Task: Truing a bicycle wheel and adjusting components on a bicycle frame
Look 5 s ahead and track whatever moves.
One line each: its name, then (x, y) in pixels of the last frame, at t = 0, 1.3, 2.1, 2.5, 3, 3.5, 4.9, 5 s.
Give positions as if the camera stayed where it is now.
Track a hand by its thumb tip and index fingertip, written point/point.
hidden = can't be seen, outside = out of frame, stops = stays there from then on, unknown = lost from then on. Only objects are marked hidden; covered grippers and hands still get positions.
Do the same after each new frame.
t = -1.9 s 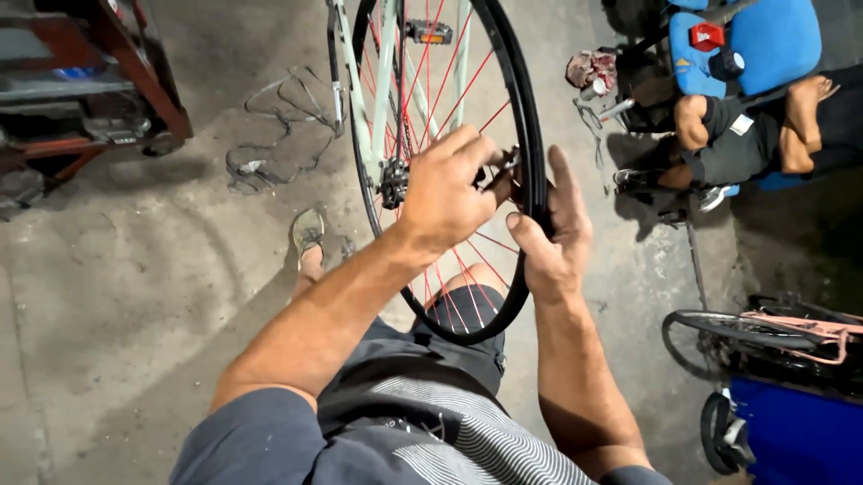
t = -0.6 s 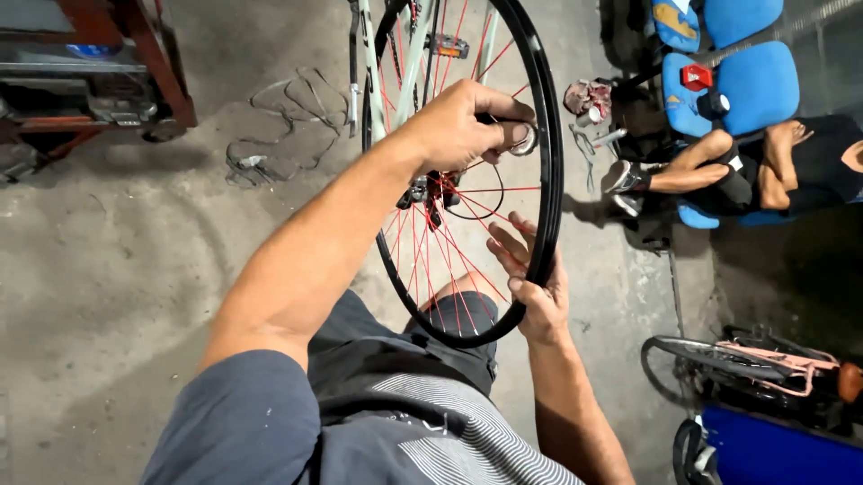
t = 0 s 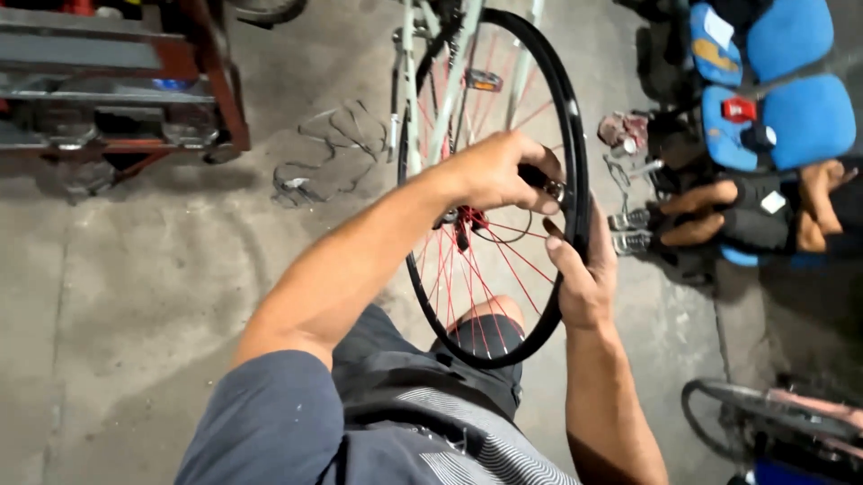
round silver spoke wrench: (554, 191) (546, 213) (519, 225) (544, 185) (548, 193) stops
black bicycle wheel with red spokes: (494, 189) (543, 183) (512, 183) (494, 183) (497, 183) (507, 180) (488, 185) (488, 185)
left hand: (555, 214)/(566, 184) (548, 221)/(543, 214) (513, 237)/(515, 216) (549, 183)/(554, 174) (554, 203)/(553, 177) (557, 197)/(540, 184) (546, 191)/(559, 183) (548, 192)/(561, 184)
right hand: (549, 240)/(582, 188) (542, 257)/(586, 210) (562, 247)/(577, 203) (538, 231)/(552, 194) (539, 241)/(555, 201) (534, 231)/(563, 180) (546, 256)/(552, 203) (545, 256)/(552, 205)

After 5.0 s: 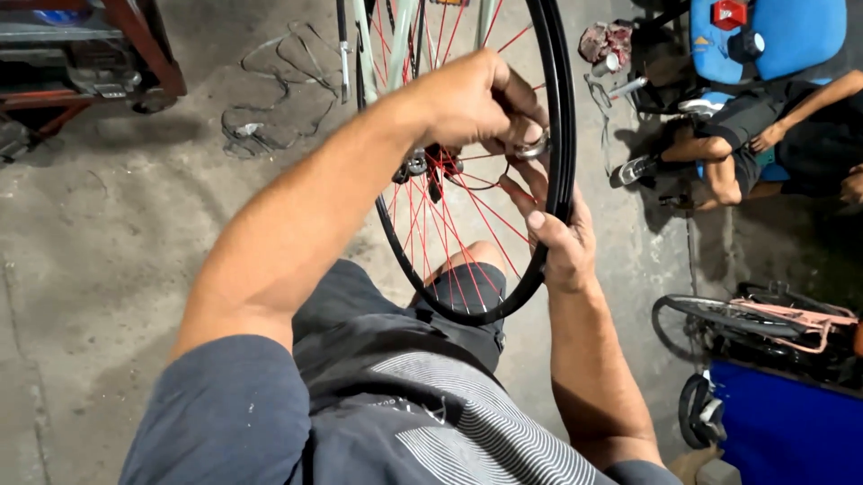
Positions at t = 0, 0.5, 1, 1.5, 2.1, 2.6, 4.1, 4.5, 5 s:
round silver spoke wrench: (531, 143) (532, 151) (537, 146) (512, 135) (525, 100) (525, 101) (527, 96) (530, 110) (531, 120)
left hand: (536, 140)/(550, 129) (522, 162)/(545, 144) (542, 158)/(529, 140) (511, 135)/(515, 109) (525, 92)/(529, 90) (537, 123)/(533, 87) (528, 108)/(533, 78) (533, 134)/(527, 98) (540, 132)/(510, 115)
right hand: (533, 215)/(540, 154) (530, 213)/(551, 157) (536, 213)/(571, 141) (548, 159)/(553, 92) (541, 179)/(539, 106) (539, 174)/(558, 101) (531, 160)/(542, 102) (530, 177)/(556, 99) (527, 180)/(548, 107)

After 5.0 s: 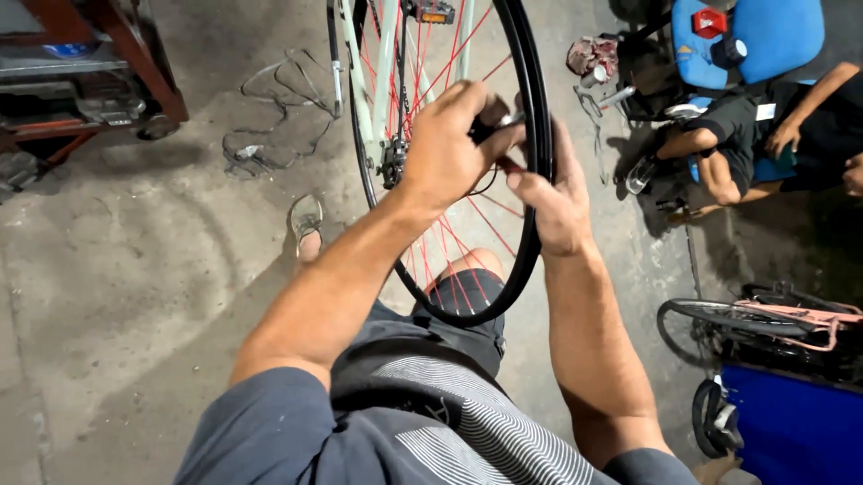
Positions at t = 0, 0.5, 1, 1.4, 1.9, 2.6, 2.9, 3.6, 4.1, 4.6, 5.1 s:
round silver spoke wrench: (512, 120) (499, 108) (513, 107) (502, 112) (503, 106) (498, 153) (486, 74) (490, 73) (487, 105) (493, 135) (494, 173)
black bicycle wheel with red spokes: (450, 140) (447, 144) (449, 137) (451, 137) (444, 132) (453, 127) (447, 128) (462, 123) (467, 128) (477, 145) (452, 137)
left hand: (522, 131)/(493, 116) (497, 104)/(504, 91) (513, 120)/(512, 97) (504, 115)/(504, 94) (512, 118)/(504, 100) (508, 167)/(498, 145) (484, 72)/(489, 56) (500, 90)/(485, 72) (499, 114)/(477, 107) (501, 150)/(493, 139) (498, 184)/(495, 170)
right hand: (512, 175)/(528, 106) (511, 158)/(519, 101) (514, 168)/(514, 118) (509, 174)/(514, 113) (510, 163)/(522, 113) (494, 196)/(507, 129) (501, 228)/(513, 155) (522, 197)/(526, 143) (493, 158)/(520, 115) (490, 171)/(516, 107) (490, 206)/(500, 139)

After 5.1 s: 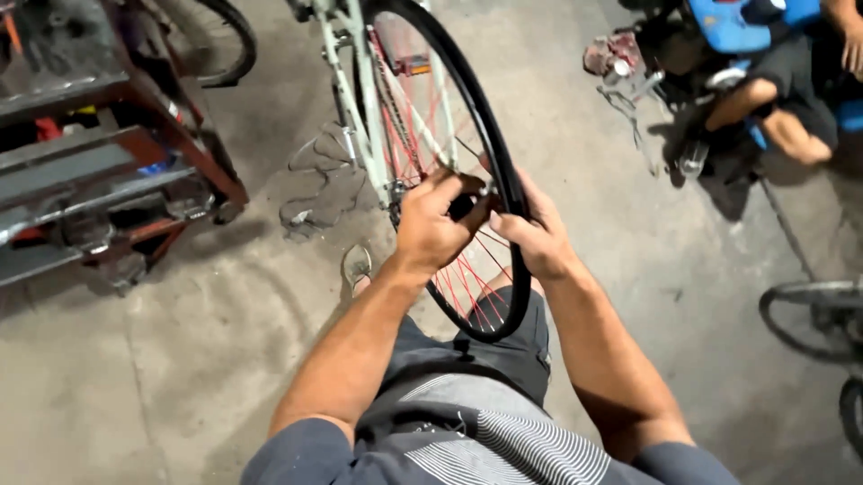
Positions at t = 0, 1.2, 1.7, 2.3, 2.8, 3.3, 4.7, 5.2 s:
round silver spoke wrench: (484, 190) (478, 129) (482, 147) (484, 171) (470, 130) (474, 121) (468, 151) (476, 149)
left hand: (491, 199)/(483, 187) (483, 134)/(469, 128) (487, 153)/(470, 152) (492, 181)/(475, 183) (469, 132)/(462, 113) (483, 119)/(475, 109) (462, 153)/(462, 136) (477, 146)/(491, 134)
right hand: (487, 220)/(485, 159) (506, 219)/(519, 175) (493, 199)/(509, 142) (490, 231)/(505, 156) (488, 170)/(484, 137) (499, 179)/(502, 116) (497, 182)/(487, 134) (501, 202)/(500, 156)

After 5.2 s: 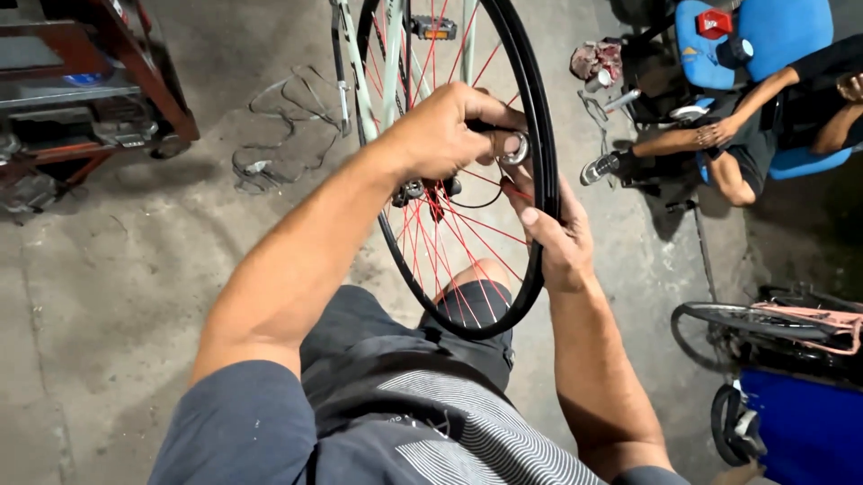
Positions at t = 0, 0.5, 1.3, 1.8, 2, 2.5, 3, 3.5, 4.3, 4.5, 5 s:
round silver spoke wrench: (512, 148) (516, 158) (483, 190) (510, 138) (518, 138) (515, 158) (509, 180) (522, 195) (501, 174) (517, 165) (521, 164)
black bicycle wheel with red spokes: (457, 152) (477, 146) (483, 149) (458, 149) (464, 147) (496, 152) (508, 157) (479, 154) (457, 162) (457, 156) (457, 153)
left hand: (517, 146)/(531, 136) (516, 181)/(524, 143) (491, 195)/(480, 176) (514, 129)/(512, 118) (526, 144)/(517, 121) (524, 162)/(511, 152) (516, 180)/(507, 179) (542, 205)/(520, 202) (496, 183)/(497, 162) (519, 166)/(521, 158) (522, 165)/(533, 149)
right hand: (528, 211)/(530, 160) (506, 220)/(530, 161) (533, 183)/(542, 116) (515, 206)/(531, 140) (511, 203)/(531, 141) (511, 216)/(550, 163) (508, 225)/(539, 150) (531, 191)/(527, 167) (519, 187)/(518, 138) (518, 193)/(529, 162) (527, 198)/(553, 159)

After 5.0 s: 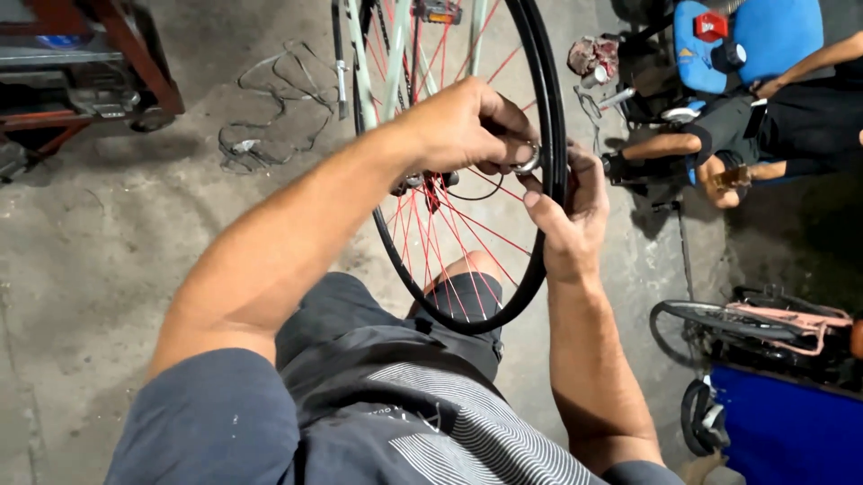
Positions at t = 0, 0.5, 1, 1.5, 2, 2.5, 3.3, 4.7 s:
round silver spoke wrench: (526, 158) (523, 163) (524, 162) (504, 134) (517, 133) (512, 143) (492, 196) (483, 123)
black bicycle wheel with red spokes: (461, 143) (471, 137) (467, 144) (465, 144) (462, 144) (483, 138) (481, 160) (501, 181)
left hand: (527, 159)/(538, 143) (516, 179)/(526, 162) (533, 176)/(516, 163) (505, 136)/(500, 112) (524, 127)/(523, 108) (527, 158)/(508, 136) (497, 216)/(485, 194) (495, 132)/(479, 120)
right hand: (531, 193)/(558, 155) (524, 198)/(552, 155) (517, 191)/(548, 144) (515, 187)/(523, 116) (514, 202)/(531, 132) (514, 204)/(565, 147) (526, 190)/(551, 120) (510, 183)/(559, 132)

